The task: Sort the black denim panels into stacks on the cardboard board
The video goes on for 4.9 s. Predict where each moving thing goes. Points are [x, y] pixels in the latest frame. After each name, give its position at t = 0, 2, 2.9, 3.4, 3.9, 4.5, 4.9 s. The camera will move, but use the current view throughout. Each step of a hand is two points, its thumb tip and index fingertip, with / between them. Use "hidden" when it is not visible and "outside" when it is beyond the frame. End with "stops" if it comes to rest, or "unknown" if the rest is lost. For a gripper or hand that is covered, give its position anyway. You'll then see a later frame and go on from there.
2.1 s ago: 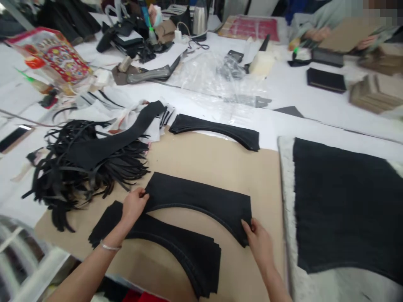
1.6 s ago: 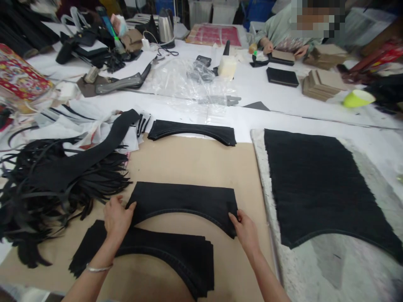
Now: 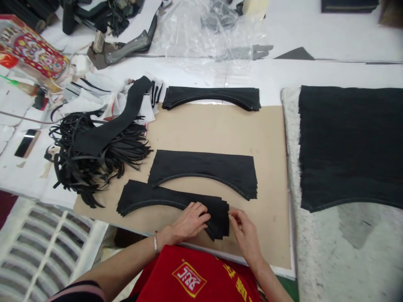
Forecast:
black arched denim panel: [173, 199] [192, 195] [202, 168] [208, 170] [210, 170] [199, 172] [206, 170]
left hand: [206, 226]/[209, 219] [126, 198]/[123, 193] [155, 176]/[152, 177] [152, 177]/[150, 179] [152, 178]/[150, 180] [155, 177]/[151, 179] [153, 176]/[146, 175]
right hand: [232, 215]/[228, 215] [237, 204]/[235, 198] [251, 183]/[254, 191] unknown

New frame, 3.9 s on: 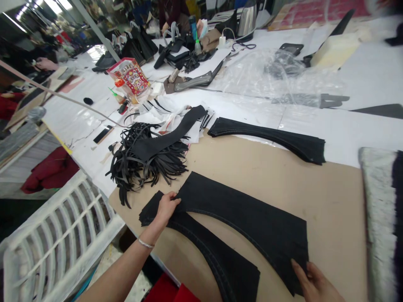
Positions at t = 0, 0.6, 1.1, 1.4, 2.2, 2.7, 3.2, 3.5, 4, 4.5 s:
black arched denim panel: [242, 215] [232, 213] [241, 215] [243, 217] [234, 213] [239, 215] hidden hidden hidden hidden
left hand: [180, 199]/[177, 200] [182, 198]/[176, 197] [181, 197]/[175, 193] [185, 191]/[179, 186] [187, 191]/[182, 191] unknown

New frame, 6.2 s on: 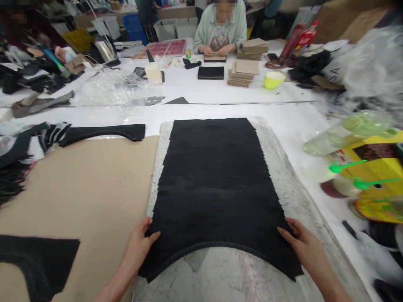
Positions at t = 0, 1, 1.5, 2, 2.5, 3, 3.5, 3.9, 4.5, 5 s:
black arched denim panel: [217, 229] [213, 225] [227, 228] [230, 222] [230, 222] [230, 222] hidden hidden hidden hidden
black arched denim panel: [22, 250] [22, 250] [22, 250] [22, 250] [22, 250] [12, 246] outside [3, 252] outside outside
left hand: [162, 231]/[160, 224] [160, 237]/[173, 229] [164, 241]/[174, 230] [161, 243]/[170, 229] [71, 264]/[81, 251] [34, 277]/[41, 265] [10, 263]/[15, 268] [3, 277]/[2, 280] outside outside

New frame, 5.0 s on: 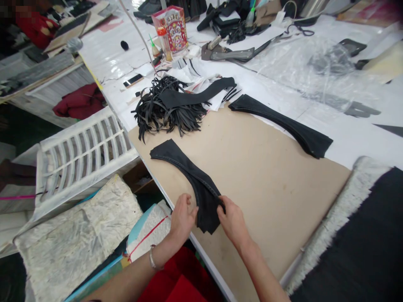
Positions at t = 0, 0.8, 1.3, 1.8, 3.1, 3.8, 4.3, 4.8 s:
black arched denim panel: [193, 174] [214, 192] [221, 204] [259, 172] [255, 163] stops
black arched denim panel: hidden [194, 184] [194, 184] [194, 184] [194, 184] [196, 182] [224, 201] [221, 196]
left hand: [200, 207]/[196, 203] [203, 184]/[206, 186] [192, 173]/[192, 171] [203, 149]/[203, 141] [197, 194]/[193, 196] [206, 175]/[210, 179] [188, 149]/[189, 150] [197, 146]/[191, 146]
right hand: [222, 206]/[217, 198] [238, 224]/[234, 215] unknown

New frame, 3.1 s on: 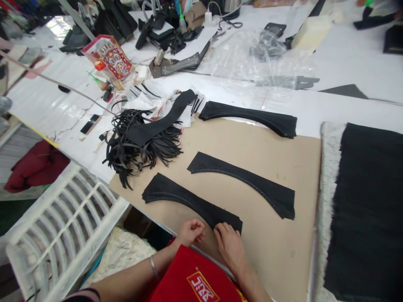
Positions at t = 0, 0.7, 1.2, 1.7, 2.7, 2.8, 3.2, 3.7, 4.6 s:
black arched denim panel: [192, 201] [199, 202] [232, 206] [227, 202] [232, 181] [233, 182] [242, 185] [234, 182] [225, 178]
left hand: [207, 227]/[204, 229] [207, 205]/[212, 207] [179, 182]/[180, 182] [186, 177]/[181, 179] [202, 164]/[196, 165] [202, 164]/[197, 166] [198, 164]/[195, 166] [197, 163]/[195, 165] [195, 162]/[191, 163]
right hand: [217, 230]/[216, 234] [237, 221]/[245, 214] unknown

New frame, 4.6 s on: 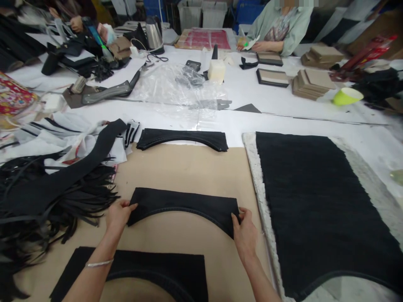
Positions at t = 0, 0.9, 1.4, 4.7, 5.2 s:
black arched denim panel: [186, 203] [186, 204] [182, 204] hidden [167, 217]
black arched denim panel: [139, 264] [139, 264] [139, 264] hidden [148, 262]
left hand: [137, 204]/[131, 209] [169, 213]/[174, 203] [169, 213]/[173, 203] unknown
right hand: [237, 215]/[241, 211] [234, 212]/[237, 208] [224, 215]/[227, 207] unknown

